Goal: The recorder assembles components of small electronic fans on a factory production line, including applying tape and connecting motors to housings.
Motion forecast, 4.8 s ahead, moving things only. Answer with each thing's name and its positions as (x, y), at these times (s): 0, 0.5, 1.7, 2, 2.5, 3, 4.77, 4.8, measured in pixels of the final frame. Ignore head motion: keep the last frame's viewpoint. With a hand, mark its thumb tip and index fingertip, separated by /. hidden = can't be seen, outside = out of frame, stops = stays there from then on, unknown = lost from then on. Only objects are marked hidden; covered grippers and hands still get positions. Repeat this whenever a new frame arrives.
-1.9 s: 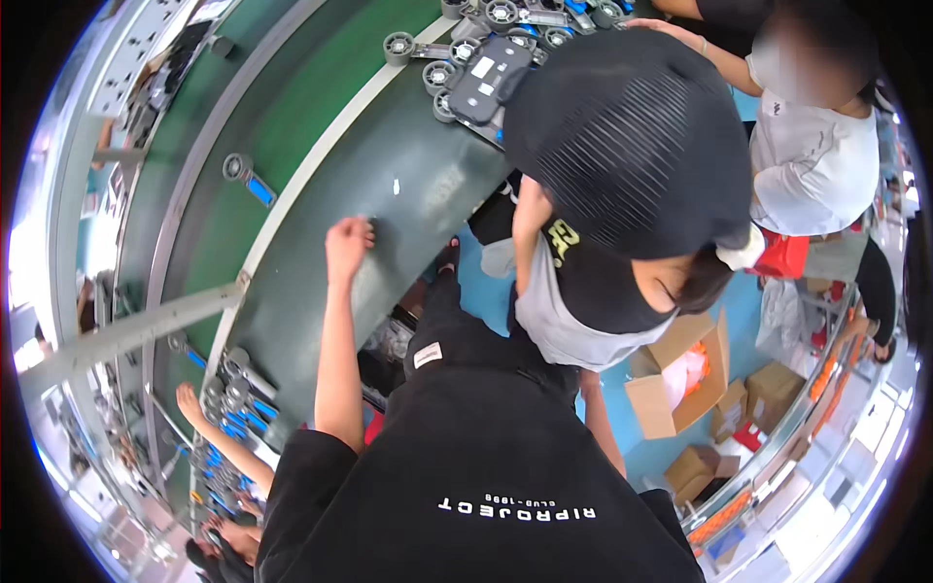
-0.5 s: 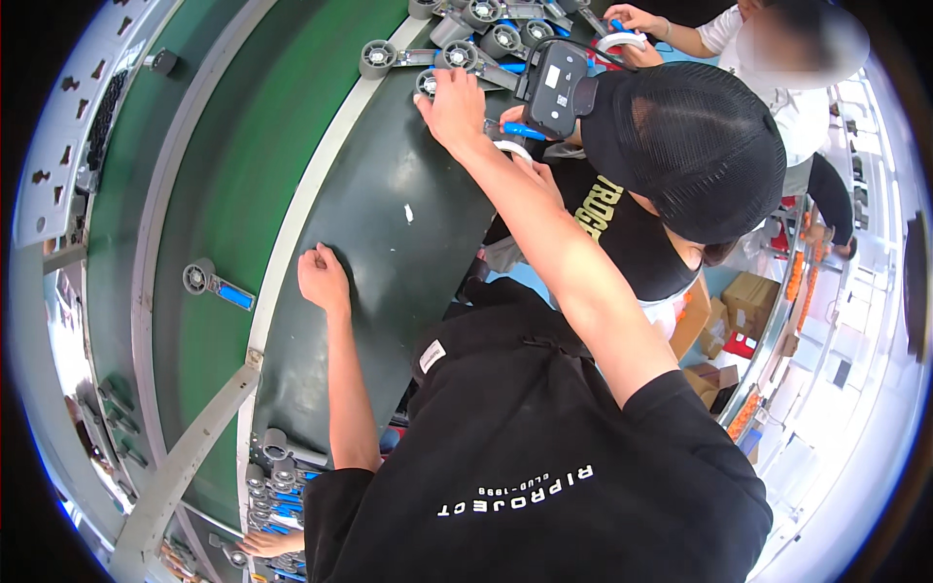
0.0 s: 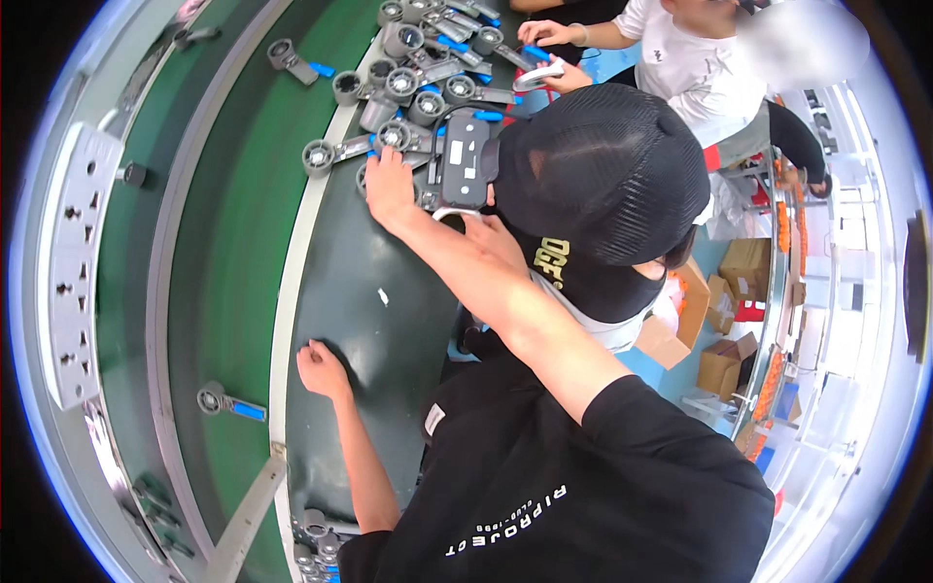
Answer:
gray fan housing with wired blue battery: (370, 178) (355, 170) (351, 250) (347, 273) (338, 288) (331, 302) (389, 310) (389, 310)
left hand: (312, 341)/(320, 355) (310, 342)/(318, 358) (324, 292)/(286, 273) (320, 308)/(287, 293) (310, 314)/(288, 305) (304, 321)/(291, 312) (359, 335)/(344, 300) (359, 335)/(344, 299)
right hand: (372, 191)/(379, 160) (332, 206)/(349, 166) (314, 301)/(319, 257) (354, 284)/(361, 247) (378, 309)/(367, 279) (365, 294)/(349, 271) (378, 297)/(388, 298) (379, 298)/(388, 299)

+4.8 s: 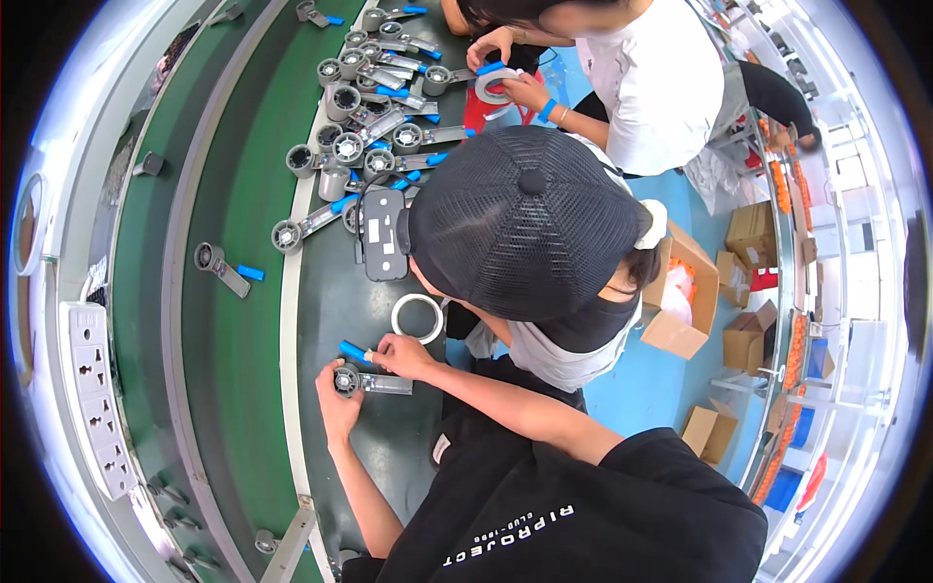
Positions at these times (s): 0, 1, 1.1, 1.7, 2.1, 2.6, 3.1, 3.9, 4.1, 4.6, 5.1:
gray fan housing with wired blue battery: (364, 382) (366, 378) (366, 378) (366, 374) (377, 379) (363, 381) (356, 380) (333, 358) (328, 357) (341, 368) (348, 365)
left hand: (359, 392)/(339, 362) (358, 389)/(340, 360) (358, 389)/(340, 359) (358, 385)/(338, 359) (367, 388)/(349, 360) (351, 390)/(331, 363) (346, 389)/(324, 360) (319, 362)/(299, 332) (330, 377)/(305, 367) (357, 404)/(352, 396) (356, 387)/(368, 391)
right hand: (372, 355)/(382, 353) (375, 360)/(384, 357) (375, 359)/(384, 358) (375, 360)/(383, 357) (365, 357)/(376, 345) (367, 359)/(375, 346) (370, 354)/(372, 348) (365, 369)/(369, 366) (354, 373)/(359, 365) (365, 386)/(368, 381) (367, 397)/(368, 390)

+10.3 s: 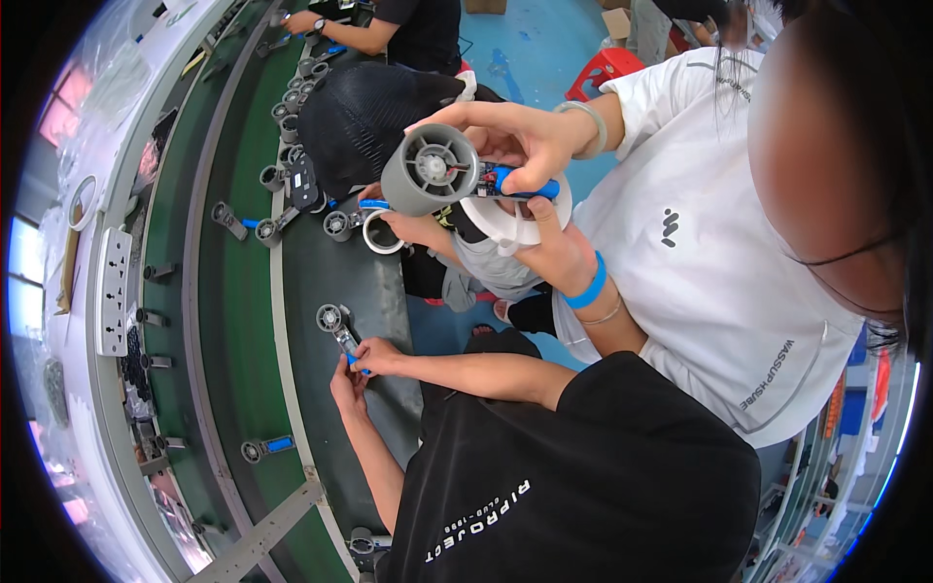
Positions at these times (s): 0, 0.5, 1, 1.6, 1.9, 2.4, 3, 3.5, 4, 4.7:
gray fan housing with wired blue battery: (344, 337) (343, 336) (343, 336) (341, 340) (350, 338) (349, 331) (354, 335) (360, 331) (360, 332) (366, 339)
left hand: (341, 357)/(351, 357) (341, 357)/(351, 356) (342, 356)/(350, 357) (342, 357)/(351, 357) (351, 356)/(361, 357) (355, 369)/(367, 367) (364, 359)/(365, 356) (372, 363)/(369, 357) (298, 356)/(303, 358) (284, 360)/(283, 360)
right hand: (352, 368)/(357, 359) (352, 368)/(356, 359) (353, 368)/(356, 359) (350, 370)/(354, 360) (356, 365)/(358, 362) (369, 363)/(371, 360) (373, 348)/(368, 352) (375, 355)/(374, 358) (377, 353)/(384, 349) (380, 361)/(386, 356)

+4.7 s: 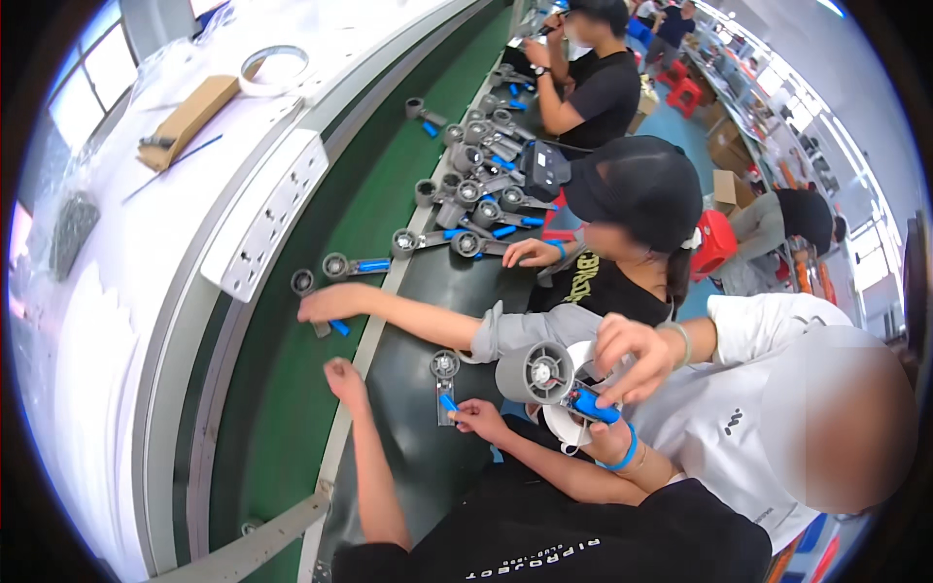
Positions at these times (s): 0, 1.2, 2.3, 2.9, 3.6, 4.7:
gray fan housing with wired blue battery: (445, 386) (415, 397) (418, 411) (423, 409) (412, 413) (415, 409)
left hand: (343, 362)/(340, 362) (429, 423)/(421, 408) (417, 415)/(420, 414) (434, 429)/(432, 417) (427, 431)/(412, 421) (426, 420)/(428, 426)
right hand: (451, 413)/(455, 411) (439, 414)/(436, 408) (450, 422)/(444, 406) (444, 427)/(446, 419) (450, 414)/(445, 417) (461, 410)/(454, 396)

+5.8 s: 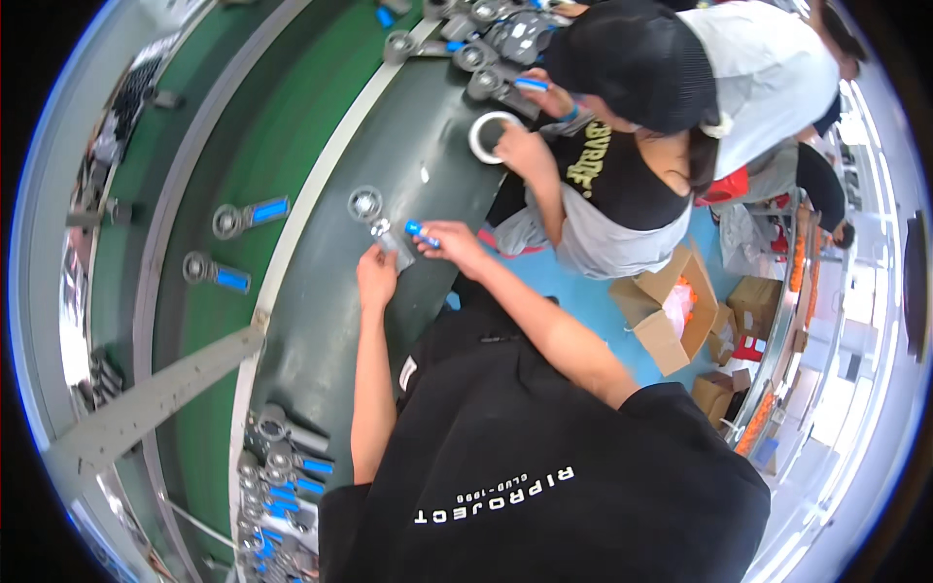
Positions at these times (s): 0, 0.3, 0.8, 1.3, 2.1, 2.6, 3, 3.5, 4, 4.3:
gray fan housing with wired blue battery: (380, 227) (388, 218) (384, 216) (383, 228) (378, 264) (384, 258) (383, 230) (380, 217) stops
thick white tape roll: (506, 331) (506, 331) (506, 331) (506, 331) (567, 11) (582, 9) outside (346, 199) (302, 336) (311, 358)
left hand: (395, 243)/(395, 244) (398, 241)/(396, 245) (395, 238)/(393, 242) (397, 248)/(395, 257) (396, 277)/(396, 276) (398, 269)/(400, 271) (388, 249)/(380, 247) (367, 260)/(359, 215) (261, 436)/(305, 381) (300, 448)/(309, 401)
right hand: (424, 228)/(416, 230) (424, 226)/(429, 216) (414, 225)/(420, 220) (414, 20)/(416, 22) (583, 41)/(586, 49) (590, 27)/(603, 42) outside (393, 196)/(408, 143) (382, 307)/(354, 297) (400, 287)/(381, 279)

